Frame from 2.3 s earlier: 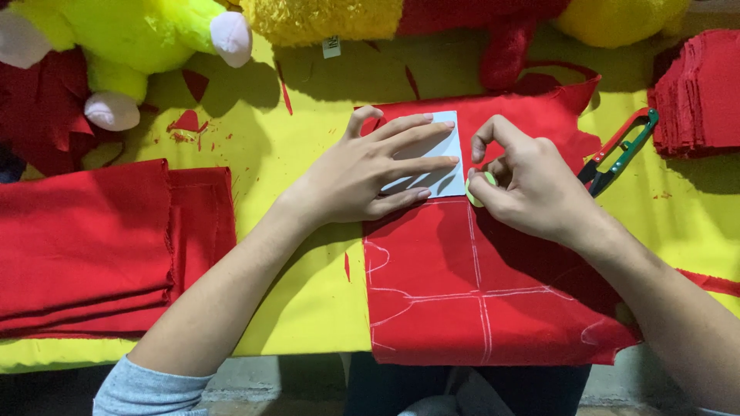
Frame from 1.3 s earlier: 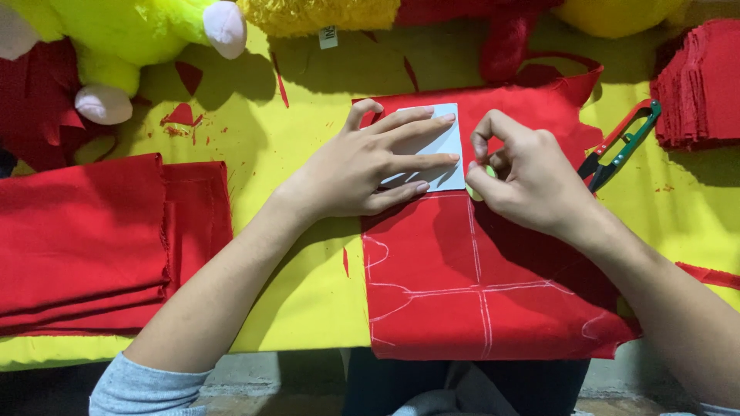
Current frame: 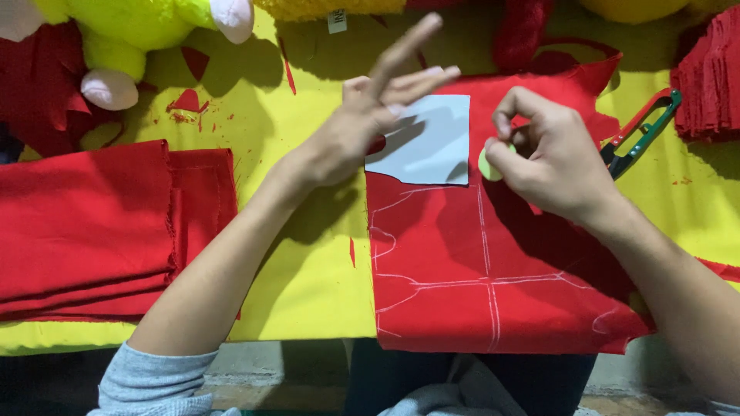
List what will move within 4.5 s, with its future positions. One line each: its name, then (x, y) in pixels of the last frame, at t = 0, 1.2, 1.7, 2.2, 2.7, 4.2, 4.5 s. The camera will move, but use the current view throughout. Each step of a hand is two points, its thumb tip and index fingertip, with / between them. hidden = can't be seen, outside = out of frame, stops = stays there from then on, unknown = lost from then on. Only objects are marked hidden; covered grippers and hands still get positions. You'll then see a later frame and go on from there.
yellow-green tailor's chalk: (493, 163) (454, 157) (455, 156) (455, 155) (457, 153) (466, 141) (467, 141)
left hand: (407, 115)/(430, 30) (420, 175)/(446, 126) (373, 90)/(408, 55) (423, 166)/(451, 127) (422, 165)/(448, 130) (366, 69)/(407, 55) (362, 67)/(397, 47)
right hand: (493, 143)/(507, 144) (448, 193)/(435, 154) (449, 192)/(436, 155) (448, 192)/(435, 153) (452, 191)/(439, 151) (472, 175)/(447, 141) (472, 173)/(448, 143)

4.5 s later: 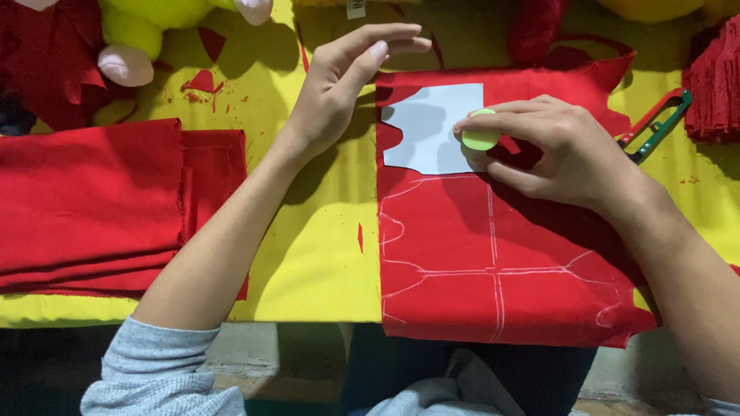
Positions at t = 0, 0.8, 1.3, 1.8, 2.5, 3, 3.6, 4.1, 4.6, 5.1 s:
yellow-green tailor's chalk: (481, 129) (484, 129) (515, 80) (501, 87) (500, 86) (502, 117) (506, 164) (513, 155) (506, 153) (530, 110)
left hand: (383, 47)/(418, 30) (442, 153)/(469, 118) (444, 153)/(461, 118) (446, 154)/(459, 119) (446, 161)/(474, 107) (446, 161)/(469, 114) (447, 161)/(470, 115) (452, 170)/(470, 112) stops
right hand: (484, 162)/(462, 131) (479, 163)/(465, 126) (513, 79)/(520, 61) (503, 83)/(499, 63) (497, 81)/(499, 62) (498, 115)/(501, 100) (498, 164)/(504, 144) (514, 151)/(505, 137) (504, 149)/(497, 138) (527, 117)/(535, 75)

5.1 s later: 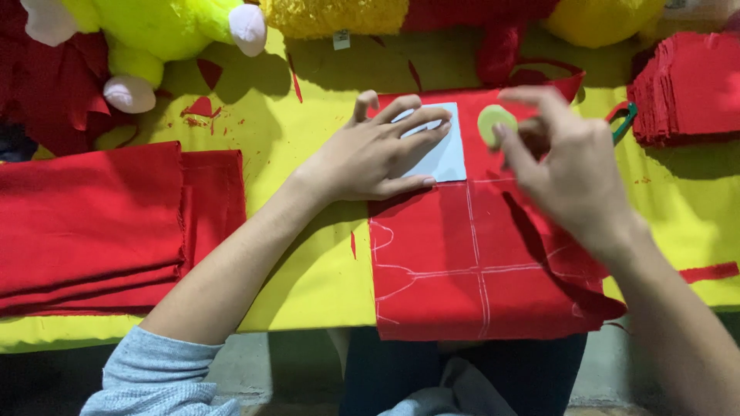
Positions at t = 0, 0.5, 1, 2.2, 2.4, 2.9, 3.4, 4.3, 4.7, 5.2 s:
yellow-green tailor's chalk: (496, 125) (460, 91) (455, 94) (403, 98) (397, 101) (392, 107) (353, 121) hidden hidden (368, 86)
pale blue paper pattern template: (423, 144) (422, 143) (419, 142) (415, 144) (417, 145) (415, 146) (417, 152) (422, 160) (419, 156) (418, 145)
left hand: (435, 184)/(447, 128) (434, 179)/(460, 137) (430, 186)/(454, 139) (438, 187)/(449, 144) (438, 192)/(451, 142) (436, 188)/(448, 144) (430, 187)/(438, 162) (429, 183)/(441, 164) (430, 183)/(446, 149) (438, 193)/(453, 142)
right hand: (494, 130)/(498, 95) (464, 88)/(462, 86) (461, 93)/(457, 84) (414, 97)/(402, 89) (406, 101)/(398, 96) (405, 107)/(399, 107) (357, 120)/(379, 133) (411, 136)/(370, 137) (412, 126)/(372, 130) (380, 89)/(369, 78)

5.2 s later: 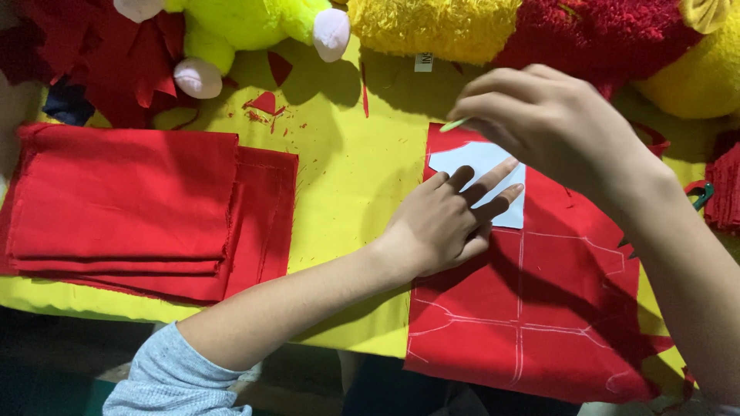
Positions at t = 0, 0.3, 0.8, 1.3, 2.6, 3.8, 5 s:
yellow-green tailor's chalk: (454, 124) (513, 143) (533, 162) (522, 166) (448, 166) hidden (456, 168)
pale blue paper pattern template: (480, 183) (482, 182) (482, 182) (482, 185) (482, 171) (487, 167) (482, 183)
left hand: (491, 235)/(519, 188) (493, 232)/(517, 188) (493, 232)/(516, 187) (439, 189)/(471, 175) (445, 206)/(481, 129) (437, 206)/(483, 124) (447, 211)/(482, 131)
right hand: (466, 129)/(458, 116) (520, 153)/(523, 137) (533, 168)/(542, 156) (527, 173)/(533, 160) (459, 183)/(454, 166) (440, 174)/(435, 164) (461, 179)/(459, 155)

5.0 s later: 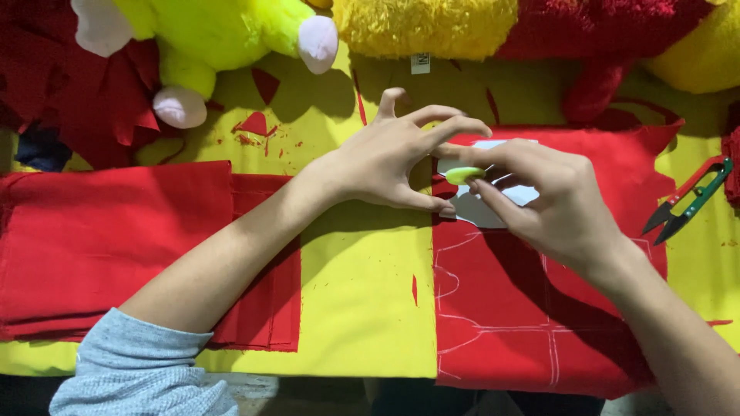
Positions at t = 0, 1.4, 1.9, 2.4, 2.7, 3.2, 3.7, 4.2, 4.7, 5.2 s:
yellow-green tailor's chalk: (464, 174) (458, 181) (460, 194) (457, 195) (452, 196) (443, 186) (463, 186) (443, 195) (428, 205) (450, 193)
left hand: (457, 218)/(485, 130) (456, 216)/(493, 119) (451, 224)/(493, 122) (451, 226)/(492, 128) (450, 222)/(492, 133) (444, 214)/(492, 145) (448, 173)/(483, 140) (456, 177)/(479, 145) (455, 178)/(480, 152) (454, 185)/(476, 152)
right hand: (471, 185)/(466, 161) (463, 187)/(460, 186) (492, 201)/(461, 180) (505, 199)/(464, 181) (463, 205)/(456, 194) (456, 186)/(450, 180) (475, 184)/(465, 181) (455, 199)/(450, 187) (445, 213)/(436, 198) (468, 189)/(453, 187)

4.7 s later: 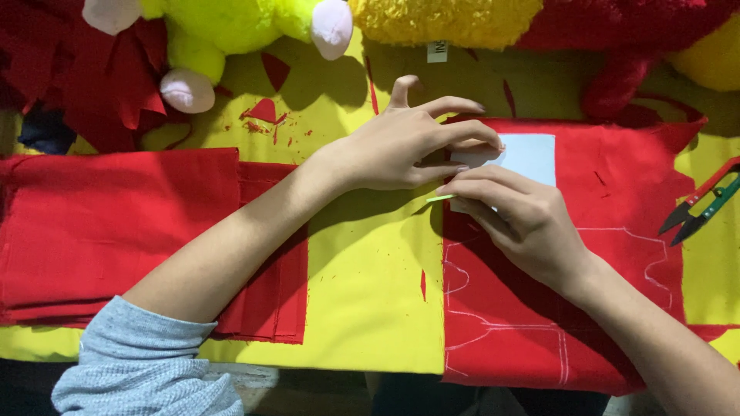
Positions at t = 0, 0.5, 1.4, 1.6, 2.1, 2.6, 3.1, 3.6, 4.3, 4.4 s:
yellow-green tailor's chalk: (441, 198) (464, 186) (464, 216) (460, 213) (454, 211) (452, 200) (480, 184) (489, 216) (481, 212) (479, 213)
left hand: (468, 171)/(495, 145) (467, 178)/(491, 144) (461, 189)/(497, 146) (466, 191)/(495, 146) (466, 188)/(497, 144) (465, 181)/(497, 151) (471, 171)/(495, 149) (470, 200)/(494, 145) stops
right hand: (457, 206)/(449, 191) (483, 183)/(467, 181) (470, 231)/(466, 222) (467, 233)/(462, 220) (461, 223)/(459, 214) (459, 214)/(456, 207) (488, 191)/(484, 184) (493, 213)/(500, 212) (485, 222)/(497, 220) (484, 221)/(502, 222)

